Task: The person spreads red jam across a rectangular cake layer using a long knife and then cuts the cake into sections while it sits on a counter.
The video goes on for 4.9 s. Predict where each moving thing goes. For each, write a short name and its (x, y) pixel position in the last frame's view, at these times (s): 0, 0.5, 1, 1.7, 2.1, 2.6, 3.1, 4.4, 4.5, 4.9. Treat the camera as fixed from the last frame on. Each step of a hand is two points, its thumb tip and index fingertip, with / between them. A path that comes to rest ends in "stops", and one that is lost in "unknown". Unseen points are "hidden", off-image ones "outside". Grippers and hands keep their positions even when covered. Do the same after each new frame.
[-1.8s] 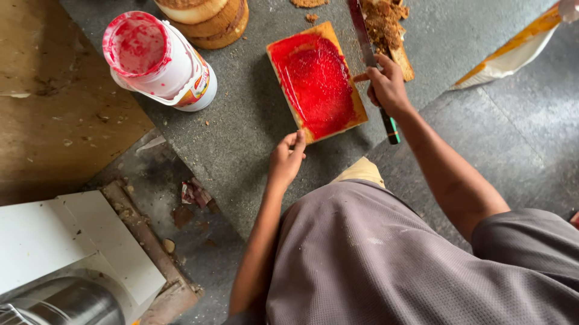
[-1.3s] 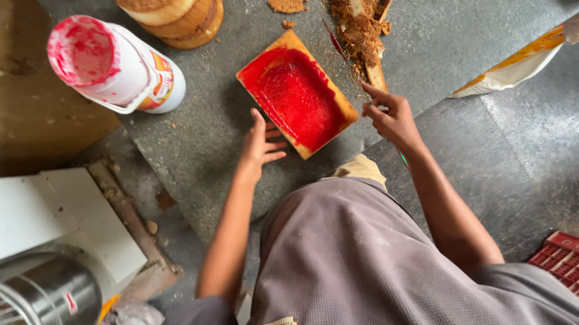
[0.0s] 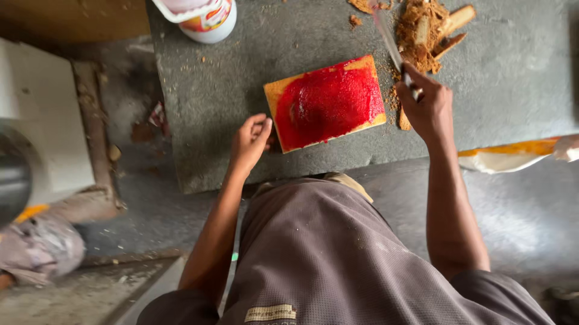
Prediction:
long knife with green handle: (402, 69) (331, 110) (323, 122) (347, 116) (363, 118) (319, 129) (367, 115) (369, 131) stops
left hand: (271, 120)/(270, 121) (261, 112)/(259, 104) (263, 108)/(261, 99) (261, 108)/(260, 97) (263, 108)/(261, 97) (261, 105)/(259, 94) (267, 103)/(267, 91) (263, 98)/(264, 87) stops
right hand: (399, 85)/(404, 66) (338, 120)/(333, 108) (329, 133)/(329, 127) (346, 132)/(345, 118) (362, 131)/(358, 117) (326, 144)/(324, 128) (365, 131)/(367, 120) (367, 139)/(377, 127) stops

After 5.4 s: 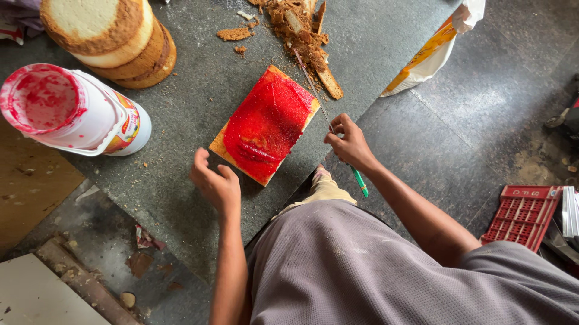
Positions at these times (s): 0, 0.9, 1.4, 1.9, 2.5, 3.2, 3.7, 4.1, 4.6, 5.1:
rectangular cake layer with red jam: (265, 125) (249, 126) (261, 124) (261, 123) (270, 124) (269, 123) (269, 123) (278, 112) (281, 132) (265, 118)
long knife with green handle: (328, 121) (324, 84) (310, 103) (344, 136) (311, 107) (321, 113) (351, 101) (344, 103) (331, 91) (302, 142)
left hand: (217, 164)/(205, 152) (280, 178)/(232, 166) (296, 174)/(245, 164) (296, 174)/(251, 163) (301, 171)/(255, 162) (304, 171)/(258, 162) (291, 163)/(238, 157) (233, 86)/(233, 95) (254, 173)/(225, 179) (243, 165)/(225, 165)
right hand: (329, 136)/(332, 127) (323, 91)/(314, 70) (313, 113)/(303, 94) (352, 148)/(342, 130) (314, 111)/(307, 101) (325, 118)/(318, 106) (358, 121)/(355, 102) (345, 119)/(347, 113) (342, 104)/(333, 87) (318, 153)/(308, 141)

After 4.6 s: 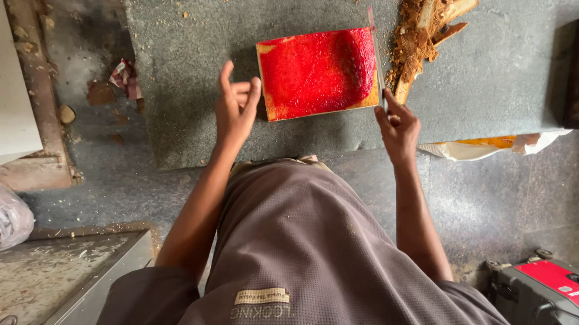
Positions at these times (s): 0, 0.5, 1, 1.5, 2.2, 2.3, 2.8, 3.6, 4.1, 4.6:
rectangular cake layer with red jam: (318, 74) (343, 60) stops
long knife with green handle: (383, 92) (319, 105) (379, 99) (331, 92) (398, 83) (401, 80) (328, 99) (313, 98) (314, 127) (375, 100)
left hand: (259, 85)/(230, 64) (256, 69)/(242, 53) (297, 67)/(281, 51) (249, 60)/(240, 41) (251, 61)/(244, 43) (251, 60)/(243, 42) (247, 60)/(241, 43) stops
right hand: (378, 111)/(387, 91) (321, 127)/(325, 109) (373, 111)/(382, 101) (330, 108)/(334, 91) (393, 96)/(398, 88) (398, 94)/(406, 84) (326, 115)/(329, 102) (311, 114)/(312, 98) (312, 144)/(314, 126) (367, 113)/(373, 102)

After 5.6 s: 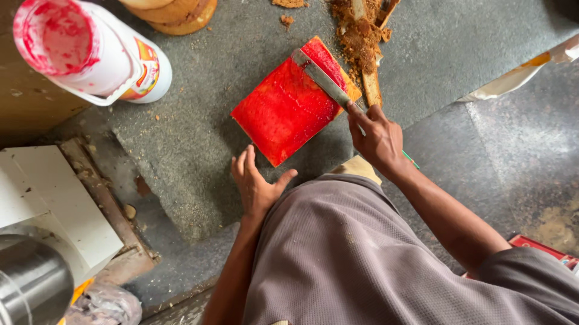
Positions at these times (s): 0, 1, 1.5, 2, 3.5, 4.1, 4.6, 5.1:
rectangular cake layer with red jam: (295, 102) (297, 106) (296, 110) (282, 118) stops
long knife with green handle: (348, 104) (368, 86) (370, 105) (362, 119) (343, 167) (365, 143) (369, 139) (297, 151)
left hand: (293, 175)/(249, 147) (296, 159)/(250, 134) (284, 165)/(239, 140) (268, 165)/(215, 133) (272, 184)/(228, 160) (272, 181)/(231, 161) (270, 179)/(240, 160) (280, 181)/(254, 166)
right hand: (351, 116)/(348, 100) (370, 93)/(366, 81) (371, 113)/(371, 101) (363, 127)/(364, 114) (344, 184)/(344, 166) (367, 162)/(362, 144) (375, 158)/(371, 139) (306, 159)/(305, 155)

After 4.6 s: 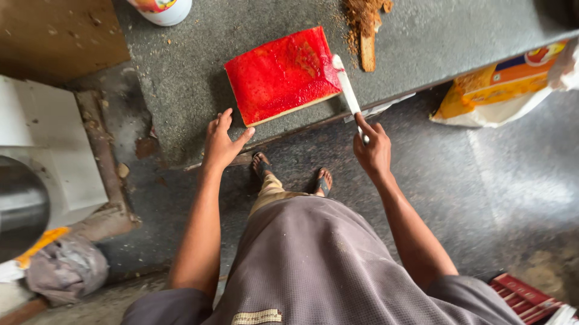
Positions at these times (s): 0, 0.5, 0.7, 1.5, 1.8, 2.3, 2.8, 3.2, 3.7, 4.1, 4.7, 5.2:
rectangular cake layer with red jam: (283, 77) (283, 77) (283, 77) (283, 77) (283, 77) (284, 93) (272, 91) (264, 89) stops
long knife with green handle: (356, 114) (284, 107) (315, 97) (335, 86) (295, 101) (347, 74) (313, 67) (309, 84) (342, 109) (232, 41) outside (235, 46)
left hand: (252, 131)/(227, 108) (262, 138)/(240, 119) (261, 139)/(243, 122) (211, 117)/(197, 111) (209, 117)/(195, 111) (255, 143)/(233, 126) (211, 88)/(205, 72) (214, 85)/(201, 74) (214, 88)/(201, 78) (215, 87)/(202, 78) (214, 80)/(202, 75) (214, 78)/(202, 75)
right hand: (359, 135)/(358, 113) (291, 116)/(291, 113) (317, 104)/(316, 103) (336, 98)/(336, 91) (298, 120)/(299, 104) (345, 77)/(345, 79) (317, 81)/(314, 59) (309, 89)/(300, 72) (345, 125)/(341, 107) (247, 63)/(233, 37) (202, 16)/outside (239, 51)/(241, 44)

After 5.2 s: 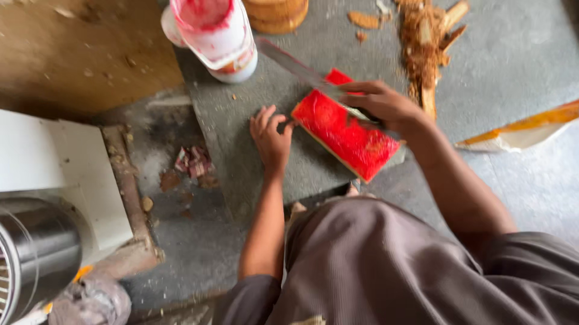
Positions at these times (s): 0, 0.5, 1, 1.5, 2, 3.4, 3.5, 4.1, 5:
rectangular cake layer with red jam: (346, 128) (346, 128) (351, 123) (361, 121) stops
long knife with green handle: (338, 96) (422, 133) (420, 115) (421, 131) (415, 137) (387, 142) (364, 149) (327, 163) (333, 110)
left hand: (294, 122)/(284, 121) (293, 125)/(281, 118) (296, 139)/(287, 129) (319, 159)/(303, 145) (322, 161)/(306, 144) (312, 150)/(307, 141) (309, 148)/(306, 140) (281, 143)/(266, 133) (285, 141)/(273, 131)
right hand: (348, 101)/(340, 92) (409, 152)/(421, 145) (408, 132)/(420, 123) (419, 149)/(424, 130) (413, 153)/(417, 137) (388, 162)/(390, 146) (365, 170)/(367, 154) (333, 182)/(330, 163) (343, 131)/(334, 110)

